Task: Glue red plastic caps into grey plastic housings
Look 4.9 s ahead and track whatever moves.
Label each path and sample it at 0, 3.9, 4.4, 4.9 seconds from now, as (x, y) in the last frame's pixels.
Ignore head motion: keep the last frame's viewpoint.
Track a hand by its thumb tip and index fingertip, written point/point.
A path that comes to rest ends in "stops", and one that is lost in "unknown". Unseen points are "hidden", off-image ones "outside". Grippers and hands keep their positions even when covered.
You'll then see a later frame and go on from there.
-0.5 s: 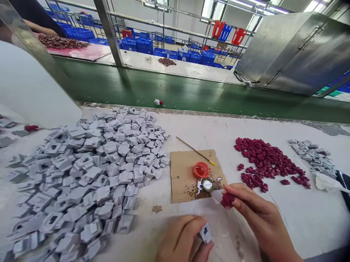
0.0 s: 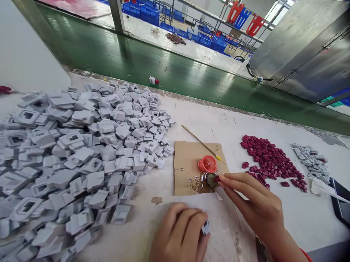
grey plastic housing: (206, 226) (172, 81) stops
red plastic cap: (217, 179) (176, 83) stops
grey plastic housing: hidden hidden (204, 237) (198, 236)
red plastic cap: hidden (220, 182) (216, 181) (207, 235)
right hand: (227, 183)/(220, 182) (231, 188)/(223, 184) (226, 188)/(219, 183) (216, 241)/(210, 240)

